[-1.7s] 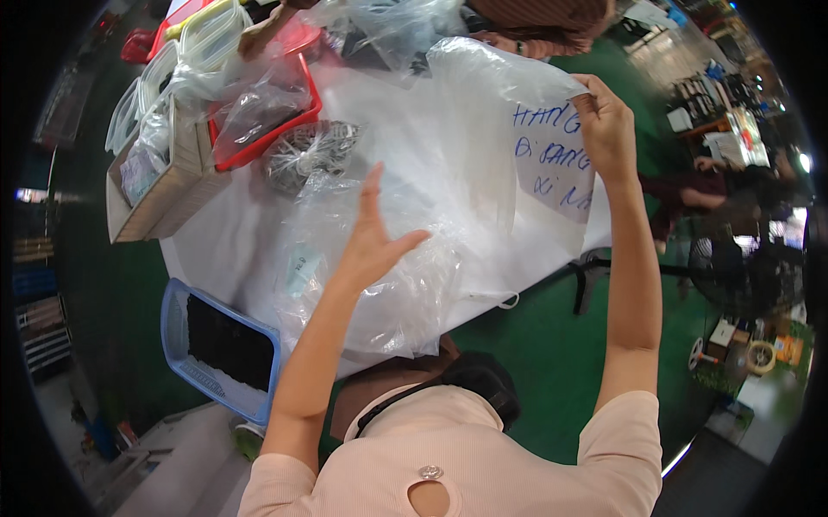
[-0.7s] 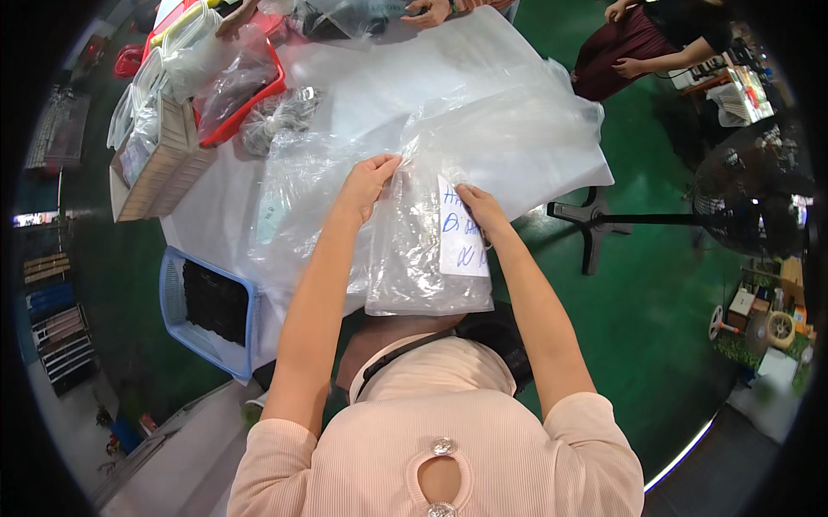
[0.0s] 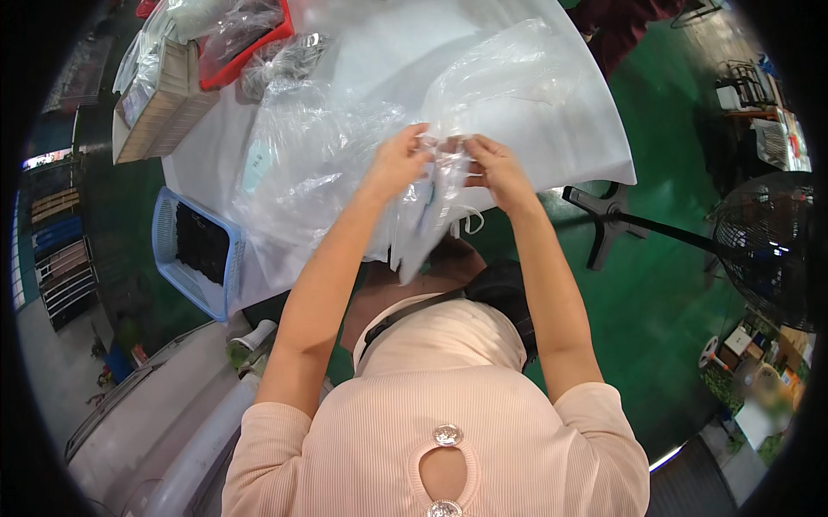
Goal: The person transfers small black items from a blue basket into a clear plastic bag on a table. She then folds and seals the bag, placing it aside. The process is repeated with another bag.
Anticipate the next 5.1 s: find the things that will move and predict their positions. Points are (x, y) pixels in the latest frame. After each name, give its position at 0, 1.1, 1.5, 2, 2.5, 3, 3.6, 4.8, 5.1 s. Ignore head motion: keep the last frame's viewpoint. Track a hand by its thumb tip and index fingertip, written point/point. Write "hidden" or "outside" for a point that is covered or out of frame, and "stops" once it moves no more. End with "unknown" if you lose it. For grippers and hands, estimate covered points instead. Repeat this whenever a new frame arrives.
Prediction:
bundle of clear bags with white handwritten label: (433, 194) (455, 190) (462, 186) (485, 198) (482, 184) (490, 172) (561, 202) (351, 195) (351, 195)
clear plastic bag: (498, 84) (471, 95) (464, 96) (477, 86) (455, 80) (447, 50) (155, 205) (220, 192) (262, 165)
left hand: (430, 151)/(422, 123) (442, 168)/(451, 160) (440, 160)/(451, 143) (486, 170)/(492, 145) (461, 172)/(471, 144) (416, 94)/(418, 80) (144, 265)/(142, 249) (196, 252)/(201, 248) (220, 222)/(238, 216)
right hand: (469, 140)/(454, 144) (528, 137)/(514, 137) (534, 142)/(521, 142) (526, 126)/(521, 125) (477, 154)/(502, 104) (504, 134)/(501, 123) (608, 169)/(595, 95) (259, 181)/(266, 177) (337, 100)/(324, 117)

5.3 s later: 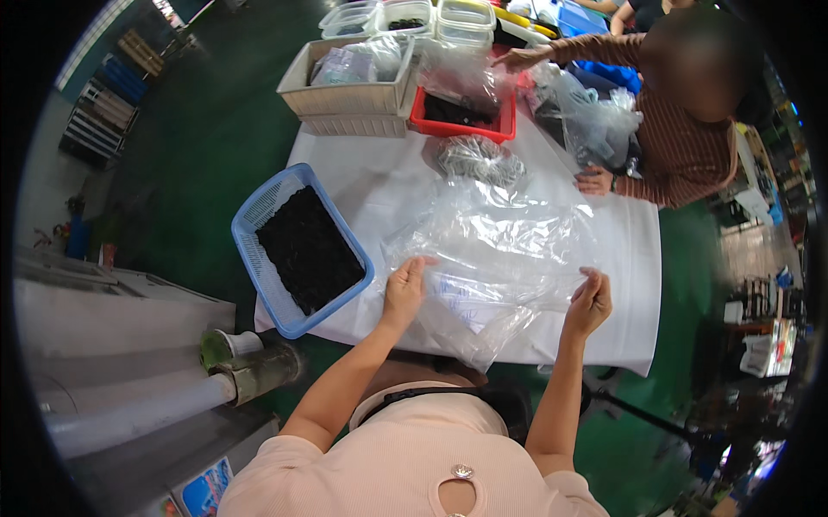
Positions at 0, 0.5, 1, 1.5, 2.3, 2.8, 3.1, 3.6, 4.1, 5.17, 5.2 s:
clear plastic bag: (498, 246) (474, 255) (471, 259) (463, 257) (468, 253) (462, 247) stops
filled plastic bag with pink and green labels: (356, 62) (356, 62) (356, 62) (356, 62) (356, 62) (356, 62) (356, 62) (362, 69) (371, 78) (363, 64) (365, 63)
left hand: (419, 258)/(436, 266) (427, 288)/(439, 290) (395, 280)/(408, 282) (396, 284)/(407, 287) (399, 227)/(395, 234) (391, 209)/(388, 203) (390, 195)/(388, 187) (335, 70)/(330, 49) (348, 71)/(342, 61) (329, 77)/(331, 67) (330, 78)/(332, 67)
right hand: (597, 271)/(585, 267) (498, 282)/(543, 265) (552, 273)/(553, 268) (506, 256)/(509, 255) (524, 218)/(526, 227) (513, 136)/(529, 132) (508, 136)/(511, 131) (522, 110)/(538, 94) (422, 42)/(421, 18) (494, 83)/(499, 56) (493, 81)/(497, 53)

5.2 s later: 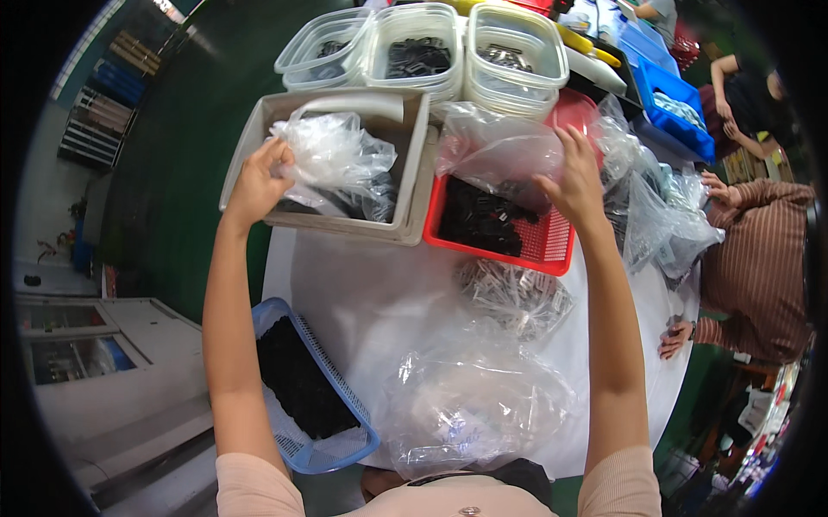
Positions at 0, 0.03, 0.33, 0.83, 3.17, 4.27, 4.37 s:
bundle of clear bags with white handwritten label: (466, 420) (466, 420) (466, 420) (466, 420) (466, 420) (491, 421) (516, 444)
clear plastic bag: (476, 394) (476, 394) (476, 394) (476, 394) (476, 394) (395, 444) (430, 408)
filled plastic bag with pink and green labels: (334, 162) (338, 162) (333, 168) (333, 163) (364, 424) hidden hidden
small clear bag of dark parts: (502, 153) (501, 152) (474, 188) (489, 222) (542, 425) stops
left hand: (287, 178)/(287, 161) (288, 180)/(289, 162) (296, 187)/(291, 182) (284, 185)/(286, 173) (444, 482)/(447, 481) (354, 493)/(357, 481) (390, 462)/(388, 451)
right hand: (547, 174)/(561, 132) (544, 165)/(558, 122) (515, 212)/(505, 208) (506, 244)/(505, 246) unknown

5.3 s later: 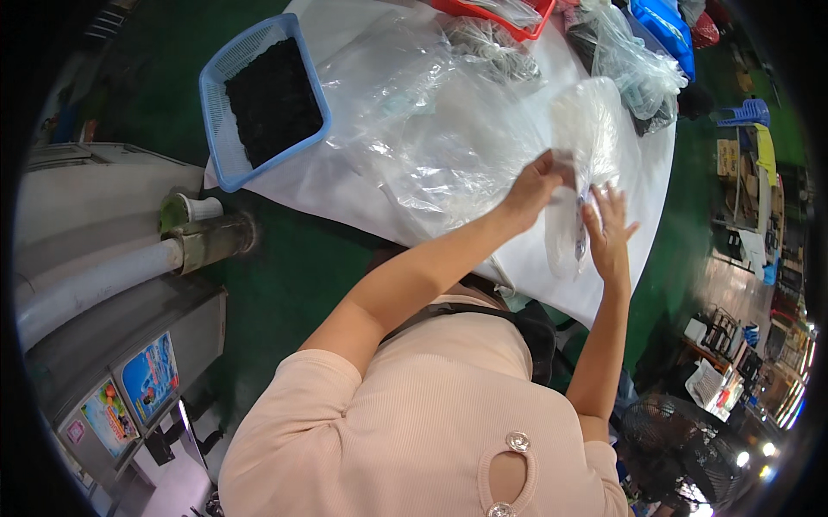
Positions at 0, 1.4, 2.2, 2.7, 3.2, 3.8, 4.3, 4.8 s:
bundle of clear bags with white handwritten label: (582, 174) (662, 247) (711, 278) (605, 151) (615, 172) (602, 174) (658, 249) (667, 175)
clear plastic bag: (382, 78) (648, 144) (719, 177) hidden hidden hidden hidden hidden
clear bag with green label: (433, 142) (458, 139) (487, 164) (540, 177) (568, 211) (563, 195) (610, 277) hidden
large clear bag with white handwritten label: hidden hidden hidden (423, 149) (451, 170) (452, 159) (459, 156) (371, 135)
left hand: (568, 177)/(574, 158) (389, 107)/(389, 100) (421, 135)/(418, 135) (496, 161)/(507, 157) (411, 167)/(402, 136) (570, 242)/(583, 212) (495, 166)/(492, 144) (210, 209)/(219, 166)
right hand: (586, 208)/(596, 187) (666, 269)/(672, 265) (709, 310)/(717, 308) (599, 225)/(624, 201) (607, 224)/(623, 204) (611, 214)/(618, 205) (668, 280)/(673, 274) (677, 203)/(686, 194)

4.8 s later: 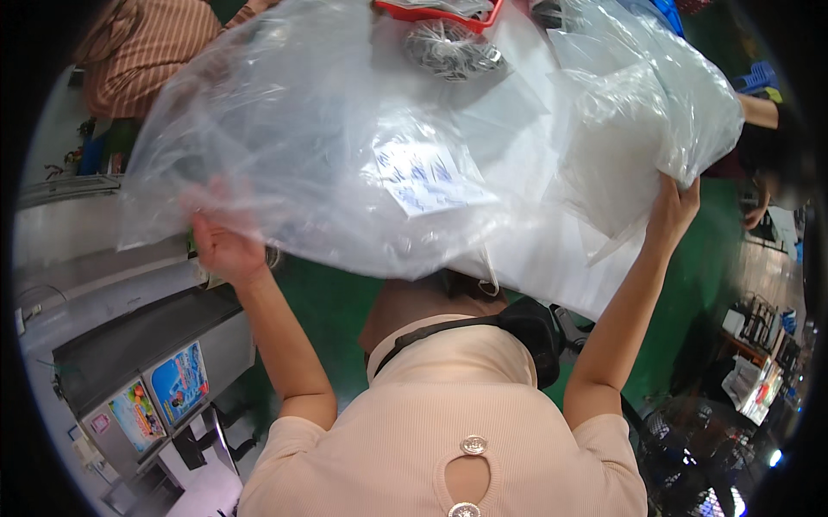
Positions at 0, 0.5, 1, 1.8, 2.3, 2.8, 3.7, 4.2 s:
bundle of clear bags with white handwritten label: (640, 129) (717, 130) (760, 136) (748, 149) (701, 158) (697, 213) (468, 179) (489, 191)
large clear bag with white handwritten label: (330, 149) (300, 163) (427, 114) (436, 77) (460, 164) (450, 158) (403, 125) (428, 146)
left hand: (195, 225)/(197, 192) (228, 192)/(225, 177) (352, 127)/(366, 119) outside (294, 117)/(334, 115) (370, 133)/(401, 65) (412, 232)/(424, 214) (436, 244)/(448, 213)
right hand: (667, 164)/(678, 153) (751, 156)/(763, 147) unknown

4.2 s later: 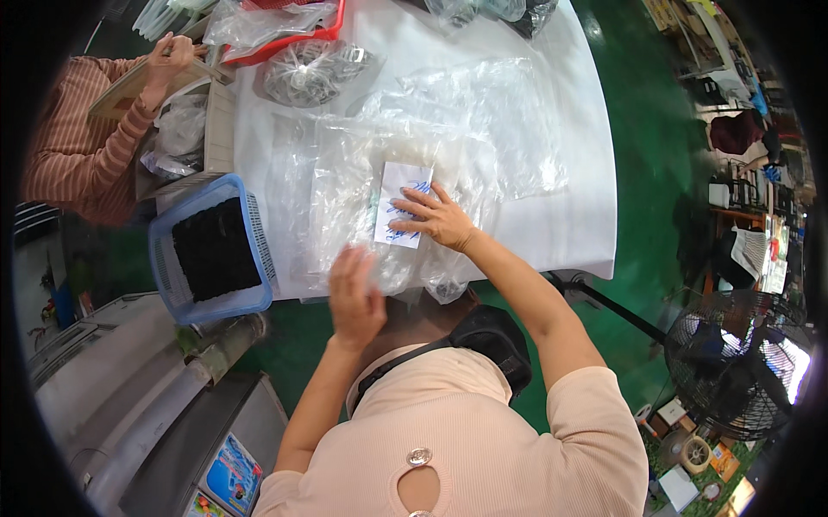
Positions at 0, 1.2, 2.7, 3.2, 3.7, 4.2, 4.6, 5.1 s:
bundle of clear bags with white handwritten label: (401, 204) (350, 169) (361, 167) stops
clear plastic bag: (492, 123) (526, 130) (537, 209) (540, 225) (450, 277) (556, 240) (511, 267) (532, 375)
left hand: (370, 282)/(365, 251) (404, 200)/(406, 176) (477, 222)/(481, 201) (428, 241)/(442, 211) (347, 341)/(335, 333) (361, 204)/(356, 156) (406, 284)/(415, 265) (526, 372)/(540, 375)
right hand: (421, 225)/(394, 225) (605, 157)/(605, 155) (547, 240)/(553, 235) (625, 212)/(627, 183) (536, 299)/(533, 295) (683, 279)/(692, 276) (537, 323)/(545, 318) (486, 408)/(509, 389)

